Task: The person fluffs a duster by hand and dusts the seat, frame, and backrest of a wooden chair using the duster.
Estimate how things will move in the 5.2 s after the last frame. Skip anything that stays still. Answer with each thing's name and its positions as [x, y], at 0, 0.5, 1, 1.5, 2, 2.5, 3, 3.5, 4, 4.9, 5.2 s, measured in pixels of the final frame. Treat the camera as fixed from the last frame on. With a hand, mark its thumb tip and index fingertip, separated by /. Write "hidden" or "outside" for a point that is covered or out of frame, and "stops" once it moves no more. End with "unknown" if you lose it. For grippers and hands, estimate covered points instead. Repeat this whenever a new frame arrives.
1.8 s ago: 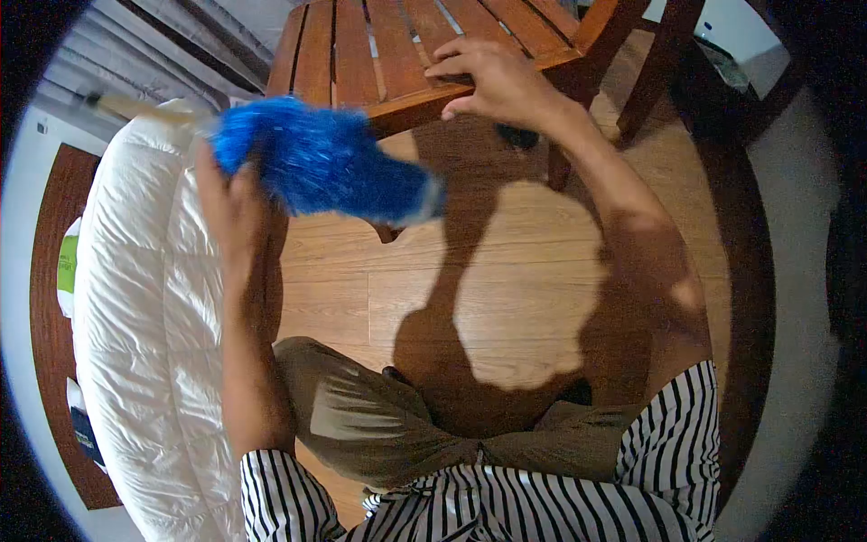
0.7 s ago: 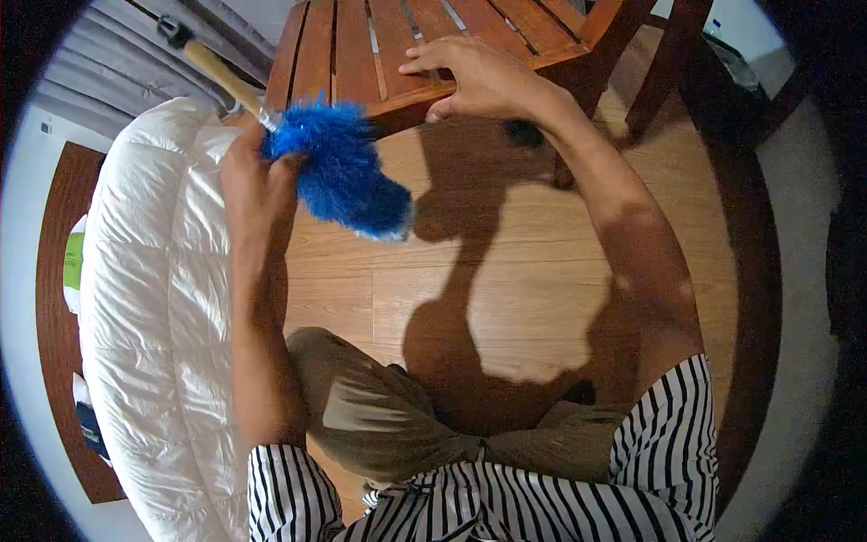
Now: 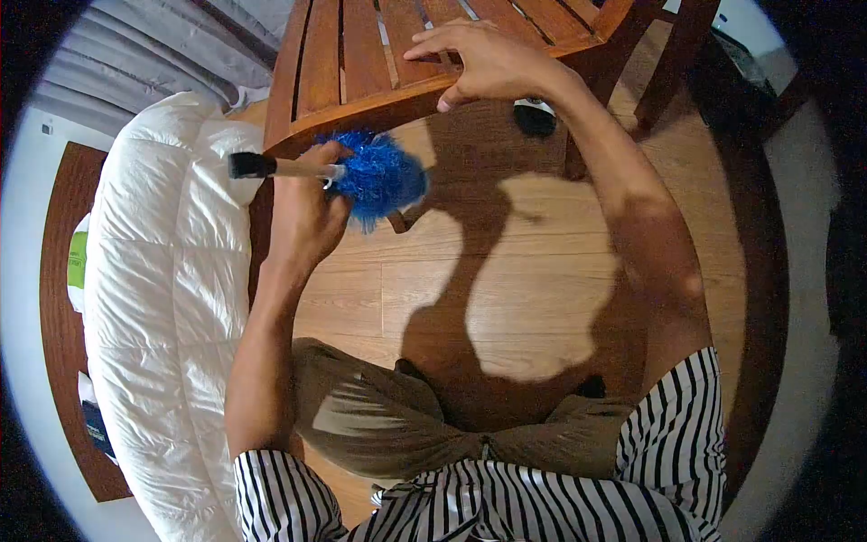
blue fluffy duster with wooden handle: [366, 176] [387, 187] [386, 186] [388, 182] [385, 207] [302, 165] [302, 155] [373, 165] [412, 165] [386, 180] [363, 183]
left hand: [339, 190]/[346, 161] [362, 190]/[376, 164] [367, 180]/[375, 166] [359, 180]/[371, 161] [355, 190]/[360, 175] [278, 153]/[278, 132] [271, 143]/[271, 115] [363, 194]/[377, 164] [422, 221]/[422, 213] [386, 199]/[388, 190] [344, 204]/[347, 171]

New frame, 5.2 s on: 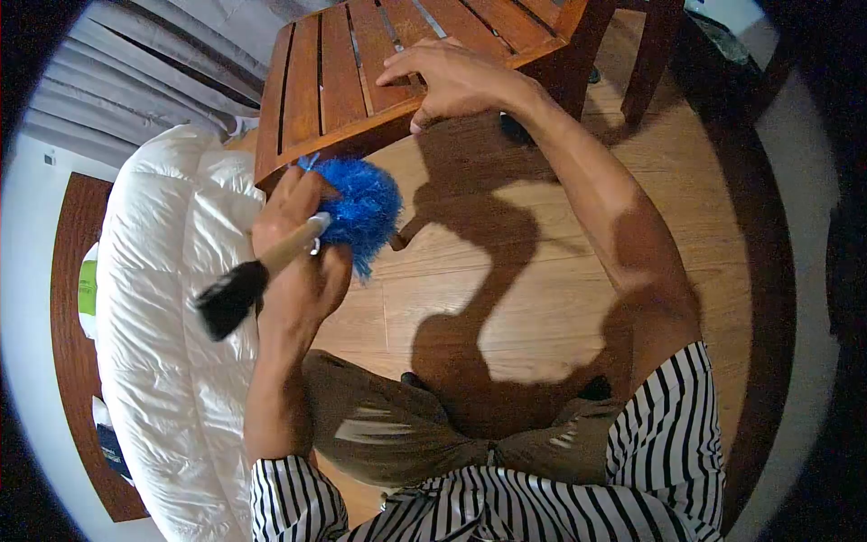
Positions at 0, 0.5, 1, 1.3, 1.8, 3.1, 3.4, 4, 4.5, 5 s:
blue fluffy duster with wooden handle: [343, 210] [319, 210] [397, 194] [434, 194] [365, 172] [396, 162] [446, 177] [399, 193] [498, 200] [440, 181]
left hand: [328, 231]/[327, 200] [297, 217]/[289, 202] [417, 247]/[425, 232] [444, 249]/[447, 239] [340, 177]/[344, 152] [368, 192]/[377, 163] [425, 235]/[452, 209] [434, 225]/[433, 216] [493, 284]/[500, 267] [451, 234]/[457, 216]
right hand: [418, 129]/[383, 82] [420, 130]/[386, 82] [420, 125]/[383, 81] [415, 115]/[381, 81] [415, 126]/[386, 83] [470, 104]/[419, 58] [460, 101]/[420, 56] [471, 105]/[421, 57] stops

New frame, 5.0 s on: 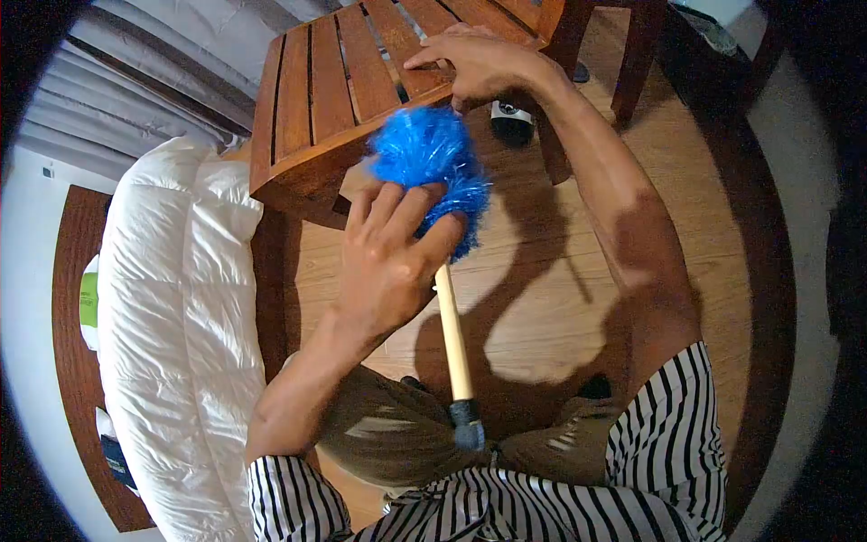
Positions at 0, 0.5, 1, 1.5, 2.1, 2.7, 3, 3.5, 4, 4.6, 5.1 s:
blue fluffy duster with wooden handle: [431, 187] [313, 167] [334, 159] [363, 113] [360, 112] [331, 150] [262, 164] [296, 147] [243, 170] stops
left hand: [444, 239]/[449, 221] [282, 188]/[266, 142] [296, 159]/[286, 138] [306, 125]/[292, 101] [291, 133]/[287, 117] [328, 164]/[312, 141] [247, 168]/[244, 151] [260, 167]/[258, 151] [229, 166]/[221, 150] [189, 183]/[198, 168] [210, 176]/[203, 164]
right hand: [460, 110]/[410, 65] [464, 113]/[413, 65] [461, 109]/[413, 65] [385, 109]/[393, 98] [363, 103]/[372, 89] [342, 137]/[319, 116] [417, 101]/[397, 58] [455, 120]/[396, 68] [437, 117]/[395, 75] [430, 125]/[395, 77] [429, 121]/[393, 76]

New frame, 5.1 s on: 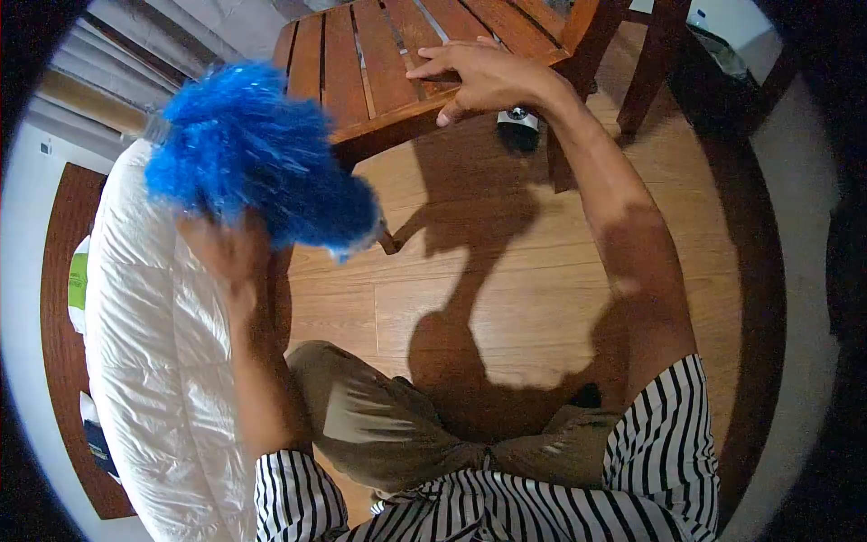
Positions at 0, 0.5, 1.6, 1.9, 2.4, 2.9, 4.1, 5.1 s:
blue fluffy duster with wooden handle: [252, 160] [277, 146] [226, 172] [205, 168] [173, 201] [189, 205] [532, 91] [479, 87]
left hand: [224, 162]/[214, 149] [228, 150]/[226, 132] [197, 159]/[187, 154] [186, 169]/[191, 167] [151, 223]/[143, 215] [165, 209]/[157, 205] [306, 145]/[292, 117] [268, 148]/[257, 123]
right hand: [446, 124]/[413, 76] [447, 125]/[413, 78] [442, 126]/[409, 75] [445, 127]/[412, 76] [450, 126]/[417, 77] [447, 127]/[415, 79] [514, 39]/[529, 37] [466, 62]/[473, 62]

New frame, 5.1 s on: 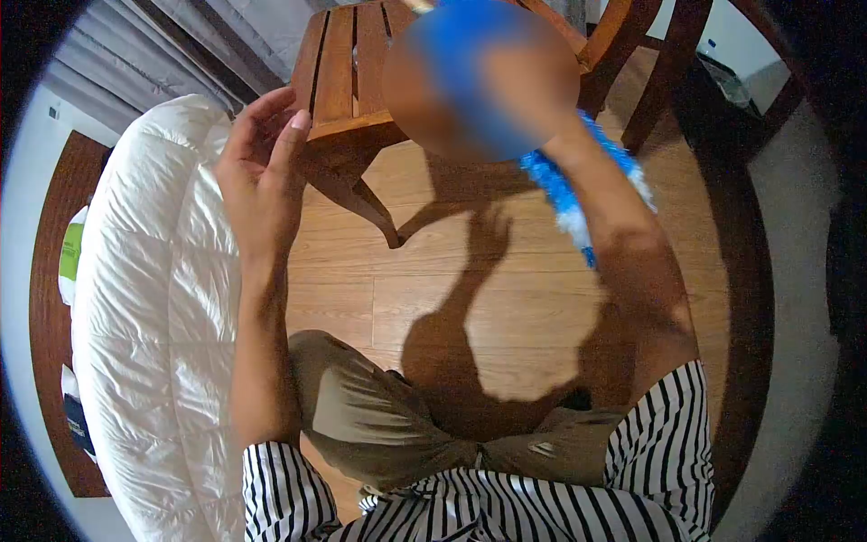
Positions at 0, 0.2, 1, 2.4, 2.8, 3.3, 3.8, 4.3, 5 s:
blue fluffy duster with wooden handle: [494, 88] [393, 102] [339, 123] [354, 97] [385, 106] [442, 135] [443, 140] [404, 132] [406, 122]
left hand: [300, 113]/[290, 91] [312, 108]/[304, 97] [315, 109]/[316, 106] [316, 141]/[296, 124] [352, 158]/[346, 137] [402, 184]/[395, 161] [402, 176]/[386, 146] [374, 161]/[374, 150] [372, 147]/[377, 136]
right hand: [485, 64]/[491, 65] [374, 106]/[382, 104] [408, 148]/[388, 123] outside [604, 11]/[648, 2] [600, 7]/outside [601, 7]/outside [587, 59]/[610, 33] [572, 109]/[590, 102]

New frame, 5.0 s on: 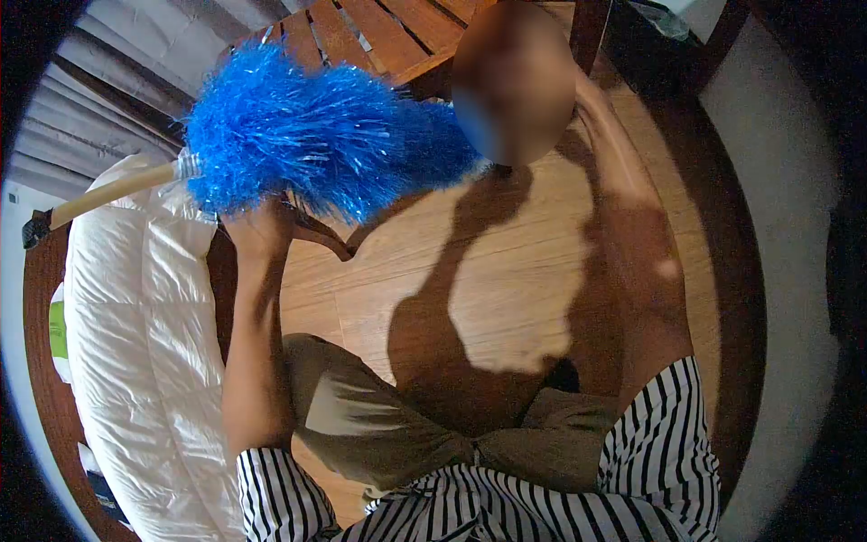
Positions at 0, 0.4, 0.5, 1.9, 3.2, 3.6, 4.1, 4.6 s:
blue fluffy duster with wooden handle: [306, 140] [300, 141] [302, 137] [285, 130] [263, 123] [268, 150] [262, 141] [266, 115]
left hand: [279, 174]/[280, 163] [275, 181]/[275, 165] [276, 177]/[277, 160] [269, 155]/[263, 152] [210, 178]/[206, 163] [239, 189]/[231, 177] [248, 182]/[228, 166] [236, 193]/[226, 182]
right hand: [494, 77]/[513, 65] [491, 77]/[519, 61] [493, 78]/[522, 61] [461, 52]/[487, 56] [483, 7]/outside [485, 3]/outside [483, 1]/outside outside/[532, 11]

